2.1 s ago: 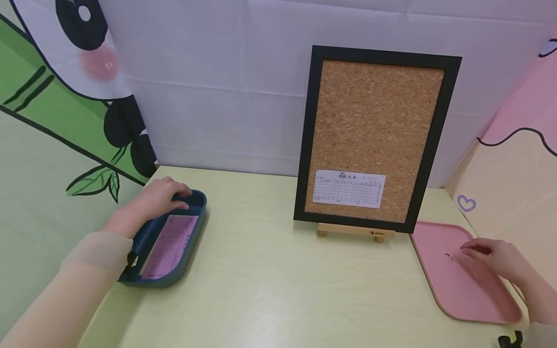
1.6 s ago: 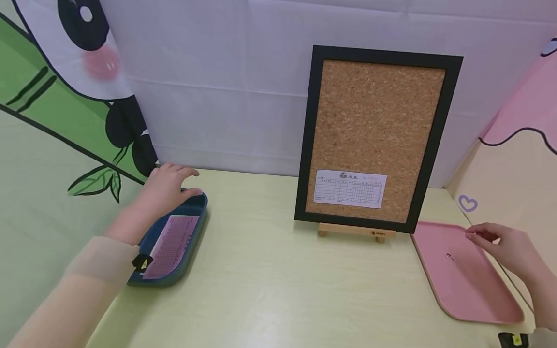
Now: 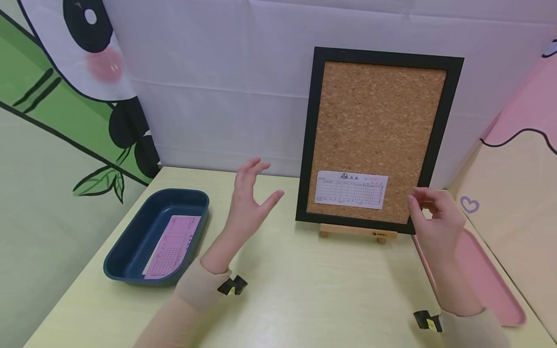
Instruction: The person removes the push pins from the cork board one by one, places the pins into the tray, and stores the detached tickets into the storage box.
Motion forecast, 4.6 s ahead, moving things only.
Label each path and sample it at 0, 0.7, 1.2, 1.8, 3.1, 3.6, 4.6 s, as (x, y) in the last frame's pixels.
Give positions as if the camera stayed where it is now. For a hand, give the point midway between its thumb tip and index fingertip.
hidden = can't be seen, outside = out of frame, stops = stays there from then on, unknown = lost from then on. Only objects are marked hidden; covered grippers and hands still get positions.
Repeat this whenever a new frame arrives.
left hand: (268, 178) (299, 182) (307, 181) (313, 180) stops
right hand: (402, 194) (362, 187) (348, 180) (338, 176) stops

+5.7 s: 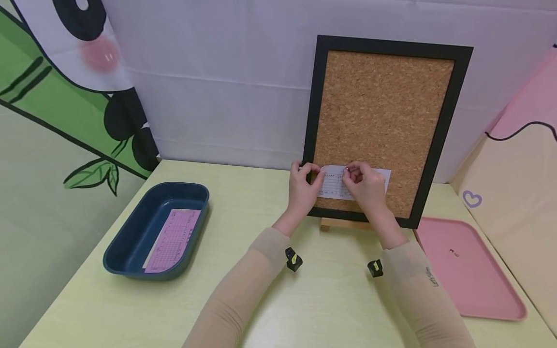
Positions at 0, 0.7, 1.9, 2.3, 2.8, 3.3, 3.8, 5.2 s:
white printed paper ticket: (352, 184) (353, 184) (352, 184) (352, 183) (352, 184) (349, 185) (343, 181) (280, 179)
small push pin: (346, 169) (346, 169) (346, 169) (347, 171) (354, 167) (366, 168) (390, 171) (462, 183)
left hand: (315, 173) (315, 172) (315, 172) (315, 172) (314, 175) (309, 174) (303, 171) (239, 158)
right hand: (339, 170) (339, 170) (339, 170) (341, 170) (346, 166) (358, 168) (383, 173) (458, 185)

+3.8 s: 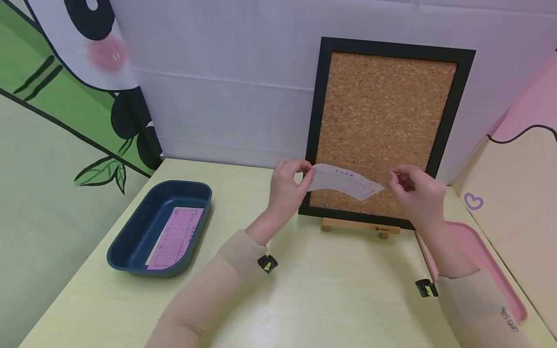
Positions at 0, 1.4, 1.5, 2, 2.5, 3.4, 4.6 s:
white printed paper ticket: (346, 181) (283, 178) (275, 180) (233, 183) (188, 183) (151, 209) (172, 239)
small push pin: (392, 172) (464, 184) (466, 188) (475, 200) (478, 213) (471, 229) (454, 254)
left hand: (306, 171) (243, 157) (235, 157) (196, 160) (155, 155) (139, 175) (181, 209)
right hand: (384, 173) (460, 186) (462, 189) (469, 201) (473, 213) (466, 233) (448, 255)

